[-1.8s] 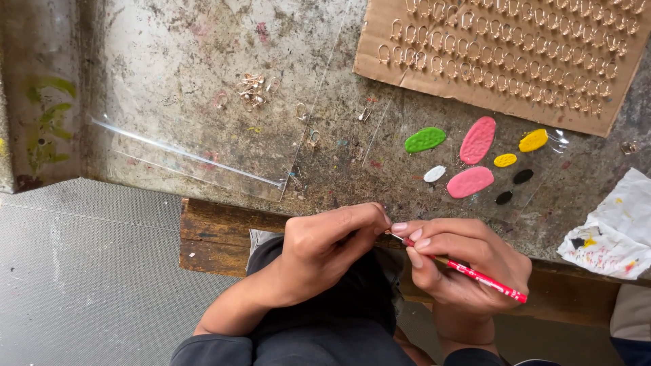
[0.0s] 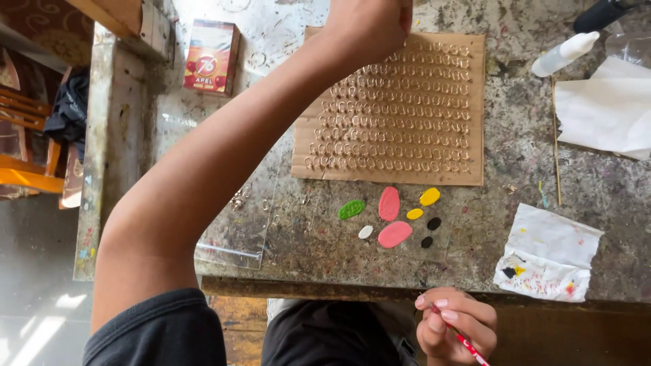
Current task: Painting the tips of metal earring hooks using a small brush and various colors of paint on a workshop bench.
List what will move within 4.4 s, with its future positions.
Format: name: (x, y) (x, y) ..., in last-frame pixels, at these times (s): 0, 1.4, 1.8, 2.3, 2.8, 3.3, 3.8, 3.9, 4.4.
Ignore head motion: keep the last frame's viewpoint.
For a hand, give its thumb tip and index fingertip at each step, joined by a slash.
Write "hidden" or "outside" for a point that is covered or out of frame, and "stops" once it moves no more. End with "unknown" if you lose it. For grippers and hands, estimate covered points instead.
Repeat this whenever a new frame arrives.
small red paintbrush: (460, 338) (459, 334) (467, 333) (466, 331) (545, 339) (542, 336) (466, 294) (446, 276) (424, 227)
gold metal earring hook: hidden hidden hidden hidden hidden (320, 280) (336, 298) (334, 295) (329, 287)
left hand: (382, 30)/(398, 37) (393, 32)/(401, 39) (337, 26)/(353, 27) (282, 231)/(269, 218) (271, 224)/(274, 226) (311, 284)/(312, 281) (317, 300)/(332, 297) (324, 297)/(331, 290) (322, 287)/(324, 287)
right hand: (439, 316)/(449, 316) (439, 316)/(448, 315) (441, 310)/(460, 312) (444, 305)/(461, 312) (535, 308)/(542, 321) (544, 304)/(535, 326) (447, 271)/(455, 270) (428, 256)/(437, 255) (405, 209)/(413, 215)

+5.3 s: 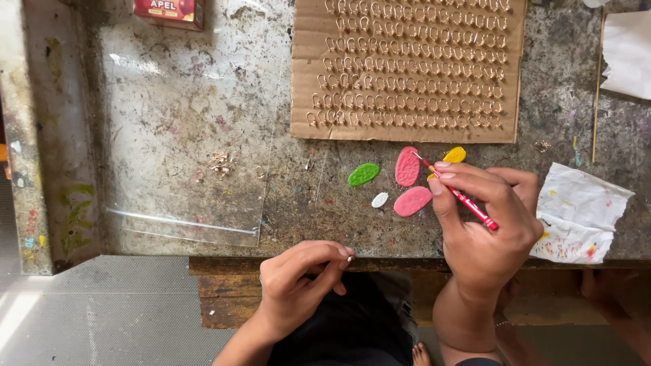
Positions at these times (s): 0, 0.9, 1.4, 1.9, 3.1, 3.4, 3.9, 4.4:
small red paintbrush: (458, 193) (461, 196) (413, 285) (406, 282) (405, 279) (469, 254) (454, 203) (455, 204)
right hand: (435, 173)/(447, 182) (437, 176)/(452, 181) (371, 268)/(384, 273) (365, 264)/(373, 265) (368, 264)/(379, 260) (436, 227)/(440, 224) (427, 182)/(438, 185) (430, 181)/(440, 186)

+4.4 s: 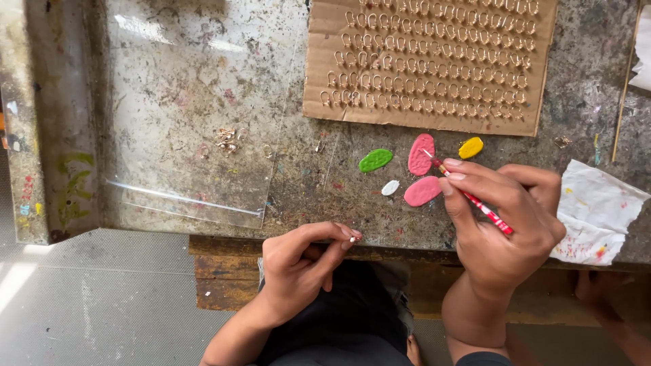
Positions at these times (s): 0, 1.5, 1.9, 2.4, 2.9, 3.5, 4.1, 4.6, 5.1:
small red paintbrush: (470, 196) (414, 270) (424, 276) (473, 187) (500, 221) (407, 270) stops
right hand: (445, 171)/(455, 177) (374, 248)/(383, 253) (382, 257)/(393, 255) (432, 165)/(445, 166) (440, 195)/(455, 198) (369, 248)/(377, 252) stops

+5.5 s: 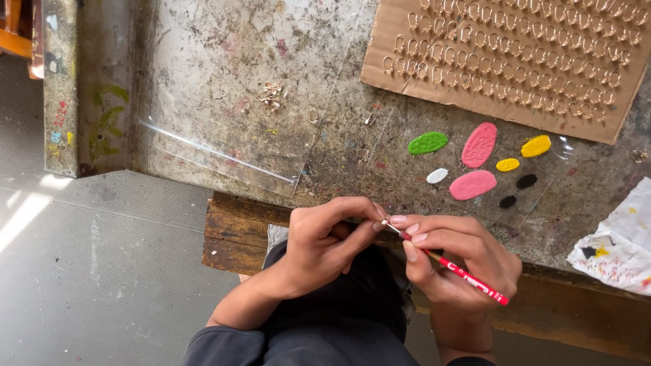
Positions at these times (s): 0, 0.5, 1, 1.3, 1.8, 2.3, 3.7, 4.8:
small red paintbrush: (450, 265) (448, 265) (449, 267) (450, 265) (451, 262) (449, 259) (414, 270) (586, 321)
gold metal earring hook: (384, 222) (383, 222) (383, 222) (384, 223) (384, 221) (384, 223) (381, 258) (381, 244)
left hand: (378, 223)/(377, 220) (378, 223)/(377, 221) (377, 224)/(377, 220) (378, 223)/(377, 220) (378, 223)/(378, 219) (377, 224)/(378, 221) (376, 253)/(376, 238) (375, 234)/(371, 238)
right hand: (407, 233)/(417, 242) (406, 235)/(415, 242) (407, 234)/(416, 242) (408, 235)/(417, 240) (410, 234)/(420, 238) (407, 234)/(419, 233) (395, 240)/(384, 255) (597, 290)/(581, 308)

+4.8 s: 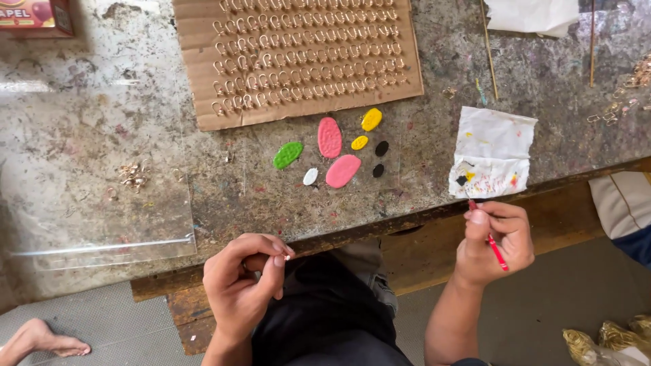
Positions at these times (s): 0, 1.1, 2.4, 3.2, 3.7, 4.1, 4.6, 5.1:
small red paintbrush: (489, 237) (436, 181) (339, 256) (335, 256) (334, 257) stops
gold metal earring hook: (287, 257) (285, 250) (284, 244) stops
left hand: (278, 251)/(276, 256) (276, 247)/(274, 252) (275, 241)/(279, 242) stops
right hand: (483, 209)/(484, 229) (404, 171)/(412, 171) (301, 247)/(311, 246) (299, 250)/(310, 248) (298, 251)/(310, 248) (300, 257)/(311, 253) stops

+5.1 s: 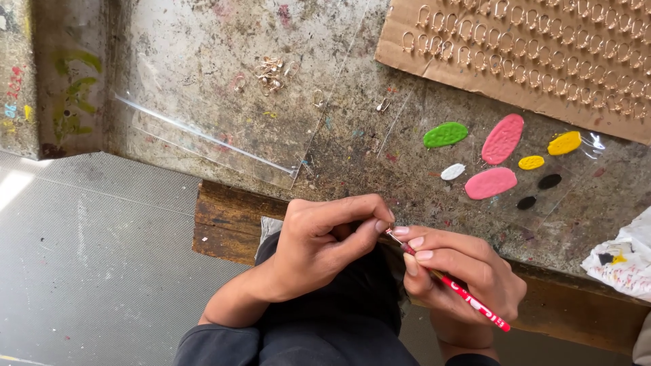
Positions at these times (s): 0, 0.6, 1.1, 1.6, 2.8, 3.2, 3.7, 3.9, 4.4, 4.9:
small red paintbrush: (452, 284) (452, 285) (451, 284) (450, 284) (484, 314) (609, 322) (605, 344) (594, 315) (643, 204) (636, 202)
left hand: (381, 222)/(384, 222) (381, 222)/(385, 224) (380, 223)/(384, 225) (379, 222)/(383, 225) (380, 225)/(384, 226) (378, 219)/(381, 225) (385, 217)/(384, 232) (386, 219)/(384, 228) (379, 229)/(377, 236) (381, 225)/(382, 225)
right hand: (409, 255)/(422, 259) (409, 258)/(422, 261) (408, 258)/(423, 259) (408, 258)/(423, 260) (448, 284)/(464, 287) (603, 289)/(609, 305) (615, 311)/(611, 324) (585, 274)/(598, 280) (595, 167)/(606, 178) (591, 166)/(597, 176)

